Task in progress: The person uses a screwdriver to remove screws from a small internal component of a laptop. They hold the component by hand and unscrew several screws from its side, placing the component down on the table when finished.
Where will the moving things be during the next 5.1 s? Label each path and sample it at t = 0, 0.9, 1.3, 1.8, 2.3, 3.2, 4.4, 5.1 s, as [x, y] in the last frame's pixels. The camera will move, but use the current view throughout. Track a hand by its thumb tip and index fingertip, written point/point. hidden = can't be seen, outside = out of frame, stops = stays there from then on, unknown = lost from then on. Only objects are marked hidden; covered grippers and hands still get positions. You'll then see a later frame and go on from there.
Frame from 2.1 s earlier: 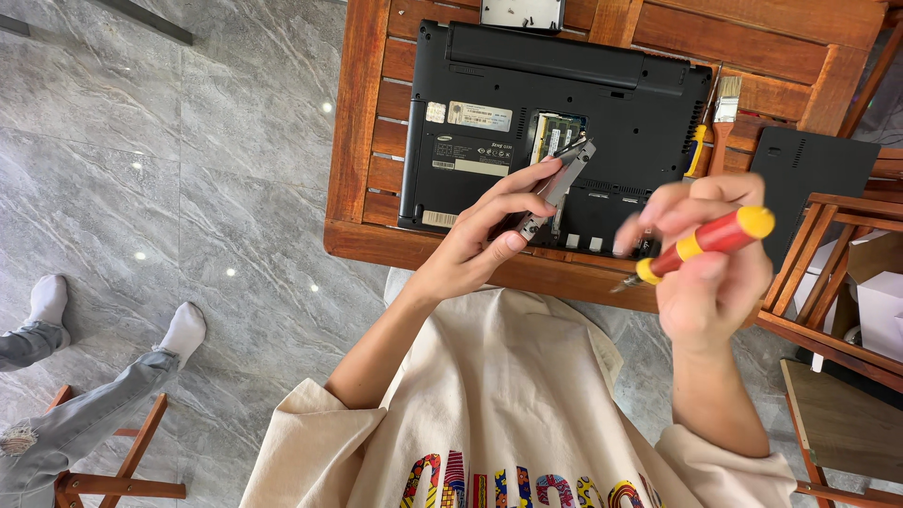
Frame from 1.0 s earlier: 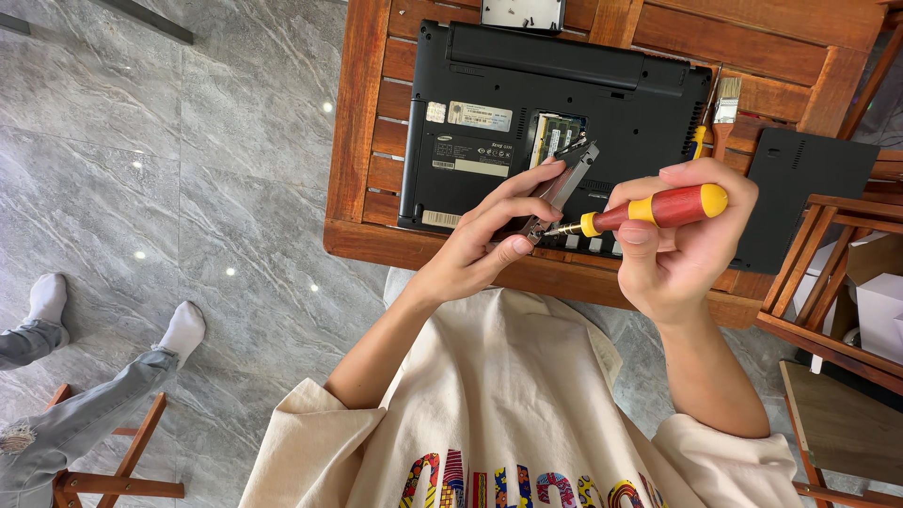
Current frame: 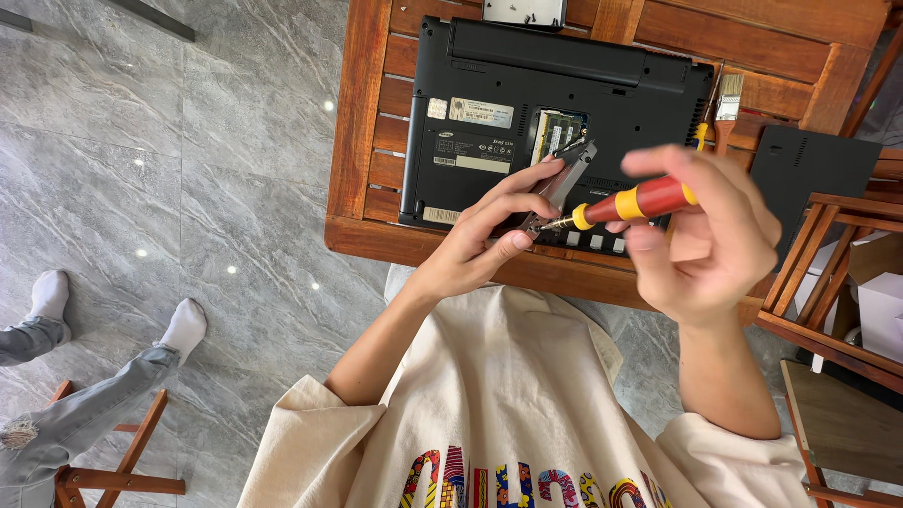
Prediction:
red and yellow screwdriver: [629, 205] [620, 208] [616, 196] [624, 196] [614, 178] [614, 173] [598, 158] [591, 140]
silver SSD in metal bracket: [560, 185] [559, 188] [580, 200] [569, 193] [562, 196] [555, 205] [540, 207] [537, 177]
left hand: [524, 236]/[553, 219] [525, 233]/[551, 220] [541, 244]/[568, 231] [532, 234]/[555, 222] [529, 225]/[552, 214] [523, 225]/[551, 216] [515, 218]/[541, 210] [516, 177]/[541, 167]
right hand: [633, 216]/[662, 165] [645, 214]/[611, 194] [630, 163]/[635, 142] [668, 191]/[666, 152] [703, 182]/[628, 115] [663, 150]/[644, 125] [662, 129]/[609, 96] [642, 126]/[620, 90]

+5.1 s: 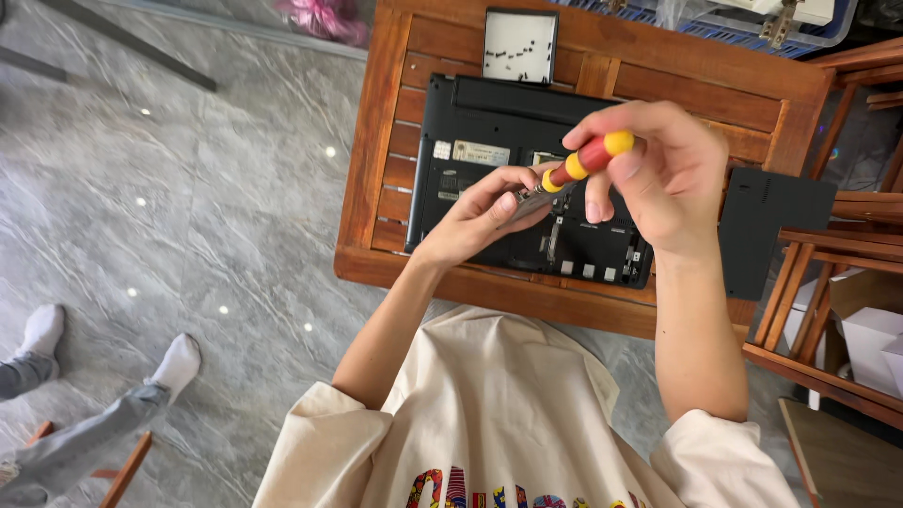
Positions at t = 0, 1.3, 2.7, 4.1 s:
red and yellow screwdriver: [577, 165] [582, 168] [582, 168] [576, 184]
silver SSD in metal bracket: [532, 202] [549, 156] [548, 160] [546, 164]
left hand: [513, 201]/[535, 193] [512, 185]/[529, 160] stops
right hand: [618, 153]/[599, 125] [580, 176]/[582, 156] [577, 163]/[581, 153] [575, 196]/[603, 173]

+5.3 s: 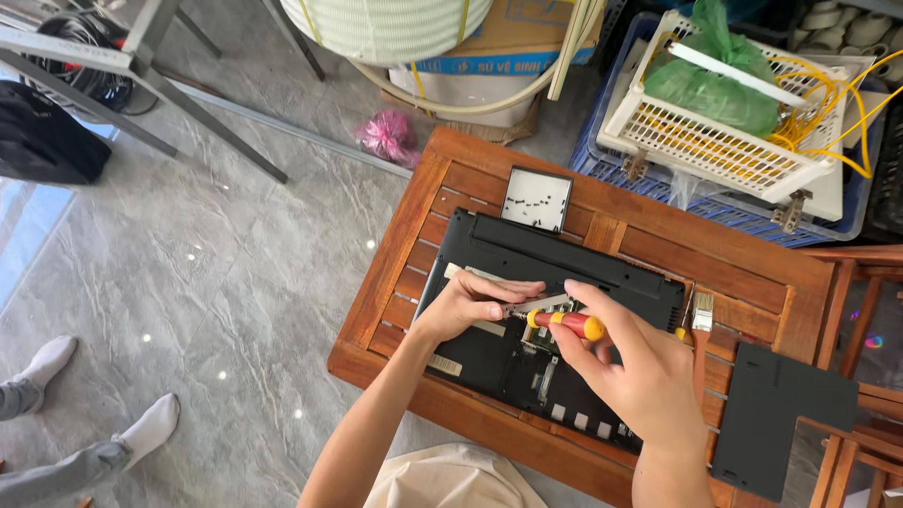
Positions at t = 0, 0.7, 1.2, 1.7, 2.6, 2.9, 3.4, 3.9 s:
right hand: [556, 327]/[563, 307] [547, 339]/[581, 333] [534, 330]/[548, 310] [555, 344]/[566, 319] [569, 335]/[561, 299] [548, 325]/[572, 317] [580, 318]/[555, 274] [555, 306]/[591, 298]

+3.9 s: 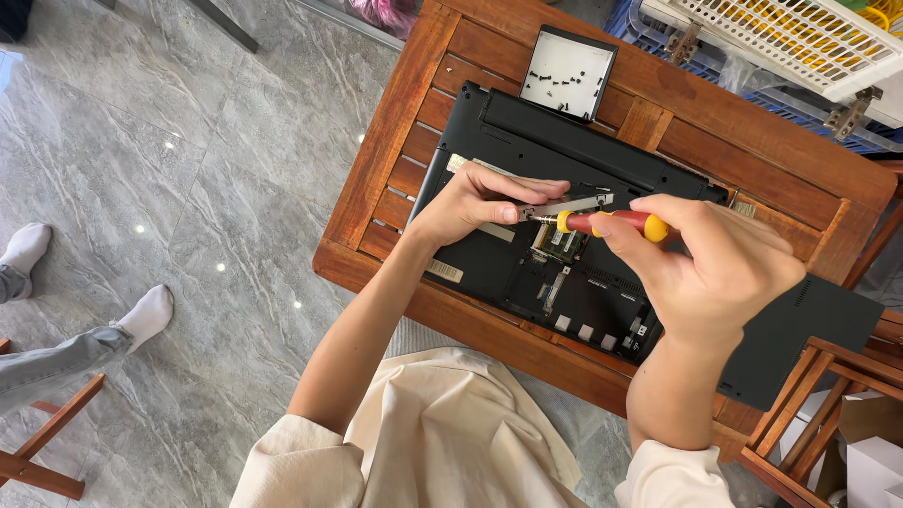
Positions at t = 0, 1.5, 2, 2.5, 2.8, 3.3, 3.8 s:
red and yellow screwdriver: [600, 223] [601, 227] [586, 233] [584, 239] [600, 215] [682, 102] [666, 126]
silver SSD in metal bracket: [567, 205] [563, 202] [562, 204] [565, 199] [567, 197] [537, 179] [535, 161]
left hand: [519, 218]/[544, 197] [518, 214]/[544, 195] [518, 216]/[543, 197] [519, 212]/[545, 195] [516, 208]/[544, 192] [485, 137]/[523, 128] [473, 130]/[500, 137]
right hand: [591, 216]/[636, 208] [627, 227]/[624, 202] [581, 219]/[603, 194] [592, 242]/[590, 228] [609, 220]/[629, 195] [714, 113]/[711, 125] [609, 130]/[609, 110]

